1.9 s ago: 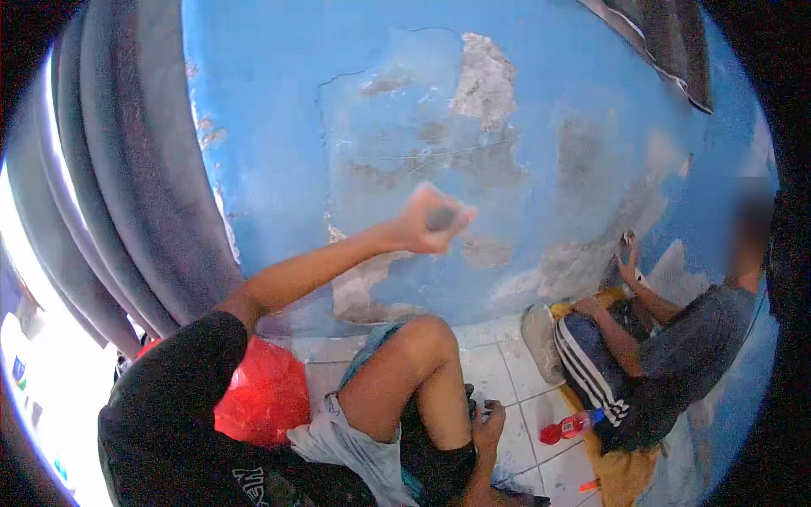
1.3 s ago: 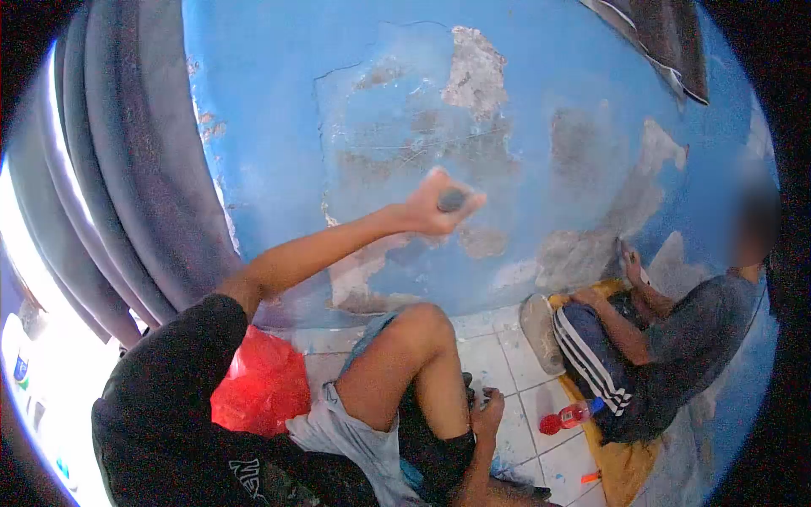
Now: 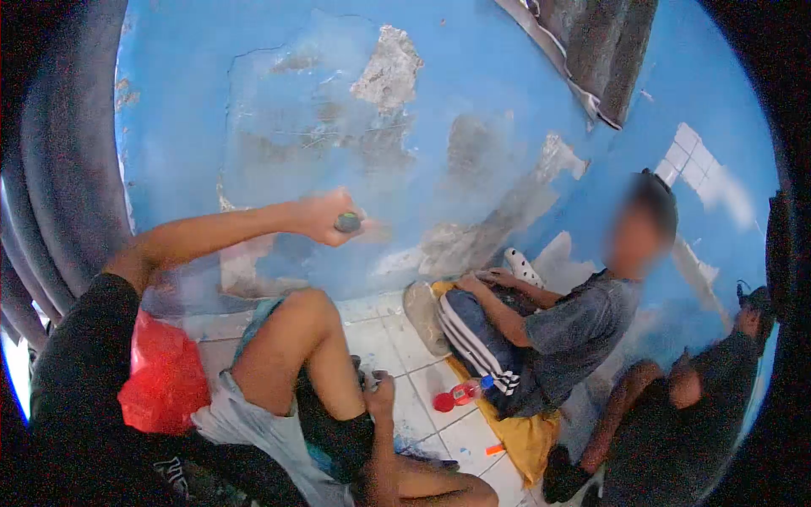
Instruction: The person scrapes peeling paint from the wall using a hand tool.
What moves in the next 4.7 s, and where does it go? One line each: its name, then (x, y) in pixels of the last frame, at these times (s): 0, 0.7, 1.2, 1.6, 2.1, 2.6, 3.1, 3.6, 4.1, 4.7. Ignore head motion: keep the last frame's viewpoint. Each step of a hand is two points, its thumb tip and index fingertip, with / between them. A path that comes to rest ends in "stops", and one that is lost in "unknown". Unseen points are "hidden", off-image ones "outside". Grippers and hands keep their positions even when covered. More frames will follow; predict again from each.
paint scraper with dark green handle: (347, 222) (325, 227) (321, 235) (205, 304) (332, 184) (344, 196) (353, 205) (350, 214) stops
left hand: (361, 229)/(342, 229) (341, 235)/(349, 226) (329, 246)/(327, 235) (228, 303)/(224, 303) (344, 191)/(329, 191) (360, 194)/(333, 202) (363, 219)/(357, 217) (357, 218)/(341, 219) (374, 211)/(345, 213) (373, 206)/(346, 213)

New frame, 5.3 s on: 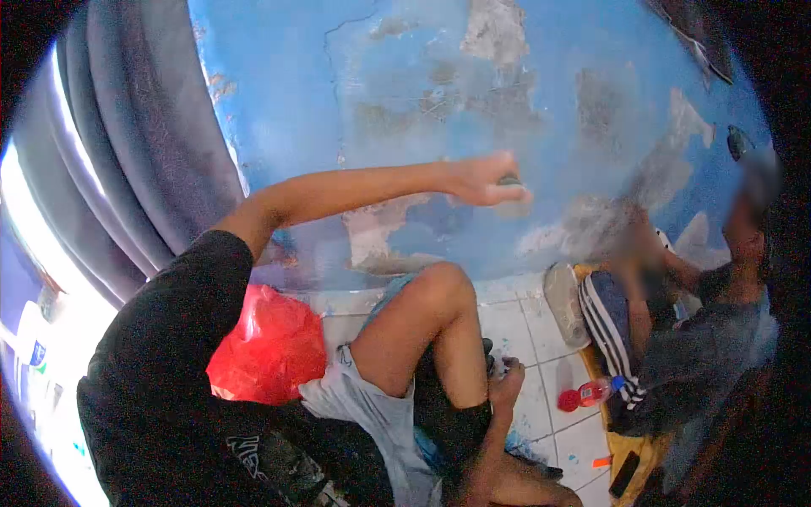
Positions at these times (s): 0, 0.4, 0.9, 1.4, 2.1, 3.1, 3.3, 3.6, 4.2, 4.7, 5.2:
paint scraper with dark green handle: (508, 183) (495, 159) (564, 309) (533, 306) (534, 321) (488, 148) (490, 160) (479, 166) (484, 169) (499, 164) (496, 156)
left hand: (522, 195)/(504, 190) (500, 158)/(489, 163) (570, 333)/(556, 311) (553, 306)/(541, 325) (550, 323)/(547, 323) (518, 159)/(495, 153) (503, 173)/(483, 168) (497, 175)/(477, 170) (505, 173)/(486, 167) (513, 173)/(493, 162) (514, 161)/(493, 156)
right hand: (498, 365)/(506, 361) (497, 366)/(508, 361) (503, 359)/(527, 352) (500, 350)/(526, 345) (497, 366)/(520, 365) (495, 367)/(509, 361) stops

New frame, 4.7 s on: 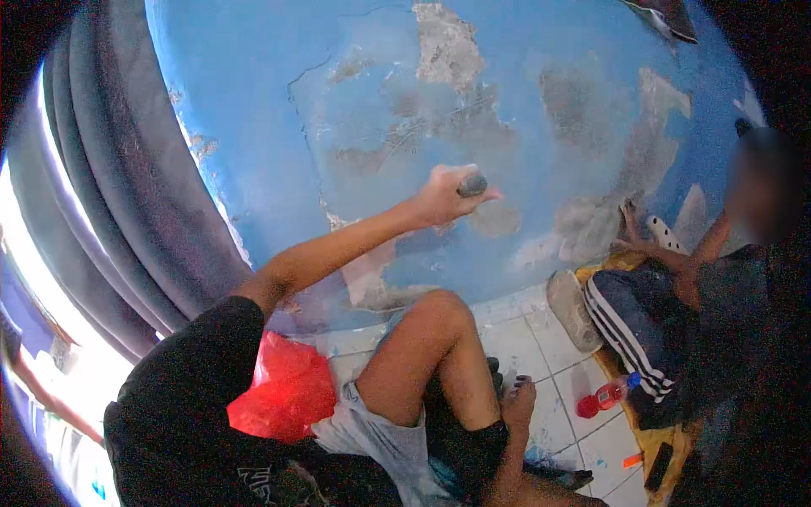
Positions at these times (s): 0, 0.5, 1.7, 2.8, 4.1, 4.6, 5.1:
paint scraper with dark green handle: (471, 185) (466, 177) (504, 213) (520, 338) (524, 330) (521, 325) (521, 343)
left hand: (487, 191)/(465, 184) (485, 179)/(463, 178) (526, 216)/(505, 216) (533, 353)/(520, 339) (536, 344)/(511, 332) (536, 338)/(512, 332) (533, 360)/(515, 354)
right hand: (509, 384)/(521, 378) (505, 387)/(519, 380) (504, 386)/(517, 378) (502, 375)/(524, 356) (500, 378)/(515, 367) (506, 378)/(512, 377) (505, 378)/(511, 376)

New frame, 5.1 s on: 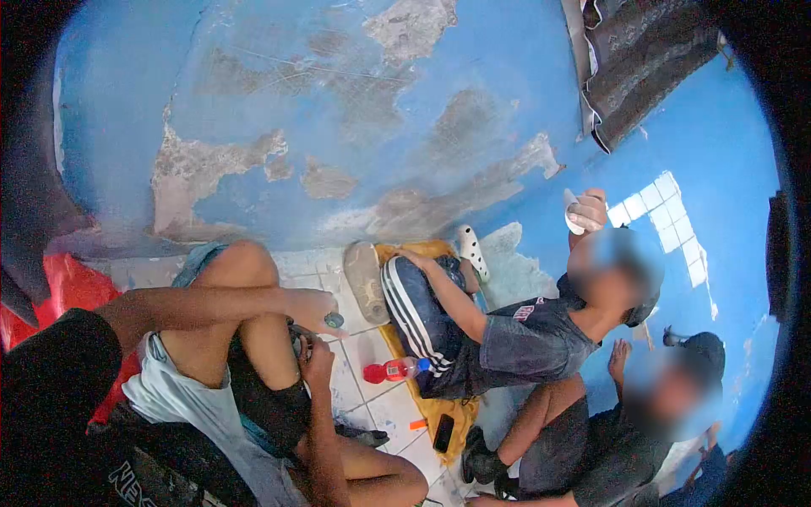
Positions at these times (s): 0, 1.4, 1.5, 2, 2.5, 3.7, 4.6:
paint scraper with dark green handle: (333, 319) (319, 156) (314, 174) (275, 141) (302, 158) (331, 160) (332, 165)
left hand: (345, 340)/(325, 327) (348, 170)/(324, 176) (340, 183)/(314, 182) (314, 144)/(290, 153) (324, 161)/(289, 161) (353, 174)/(318, 171) (357, 176)/(323, 173)

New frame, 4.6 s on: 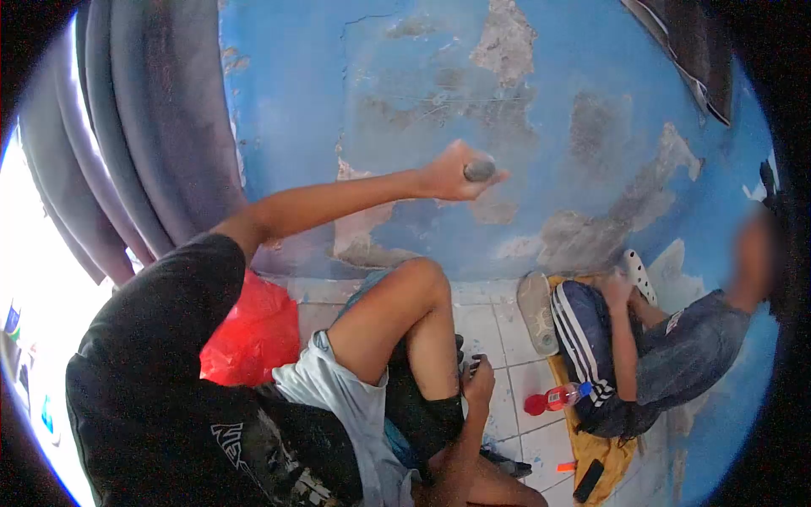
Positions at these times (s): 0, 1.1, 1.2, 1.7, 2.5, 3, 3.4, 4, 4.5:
paint scraper with dark green handle: (479, 171) (494, 169) (482, 152) (487, 171) (480, 181) (471, 159) (458, 168) (477, 183) (465, 155)
left hand: (502, 177)/(474, 180) (511, 178)/(483, 179) (504, 165)/(477, 169) (503, 170)/(477, 177) (488, 190)/(469, 185) (479, 169)/(463, 170) (484, 177)/(472, 179) (495, 183)/(475, 182) (491, 160)/(466, 168)

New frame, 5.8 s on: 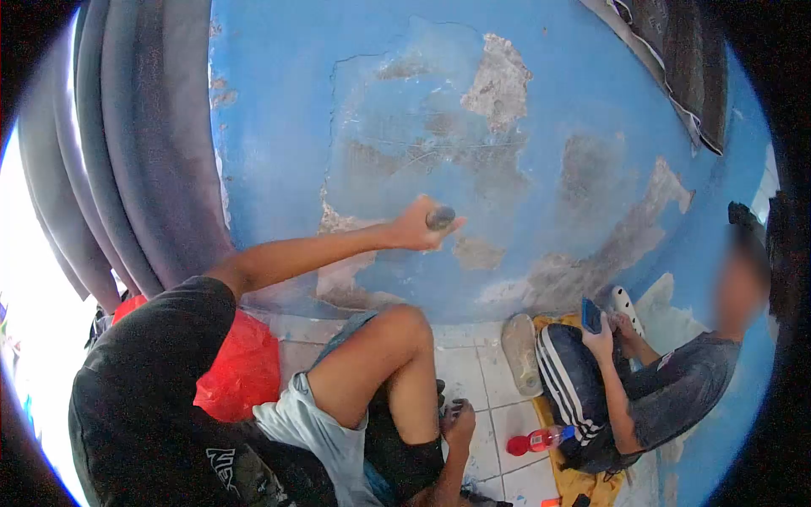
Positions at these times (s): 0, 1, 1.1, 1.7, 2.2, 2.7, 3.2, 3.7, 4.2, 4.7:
paint scraper with dark green handle: (440, 218) (440, 221) (434, 223) (430, 233) (428, 243) (425, 230) (419, 242) (435, 233) (449, 270) (473, 382)
left hand: (461, 222)/(437, 224) (461, 219)/(438, 225) (460, 227)/(438, 231) (455, 235)/(435, 238) (454, 245)/(437, 245) (454, 234)/(430, 236) (456, 240)/(445, 244) (449, 237)/(437, 230) (446, 283)/(449, 279) (480, 376)/(474, 367)
right hand: (450, 409)/(456, 404) (447, 409)/(455, 404) (451, 409)/(458, 404) (449, 408)/(457, 404) (451, 408)/(458, 404) (452, 408)/(459, 405) (451, 409)/(459, 403) (446, 411)/(454, 406) (443, 412)/(451, 408) (456, 401)/(481, 396)

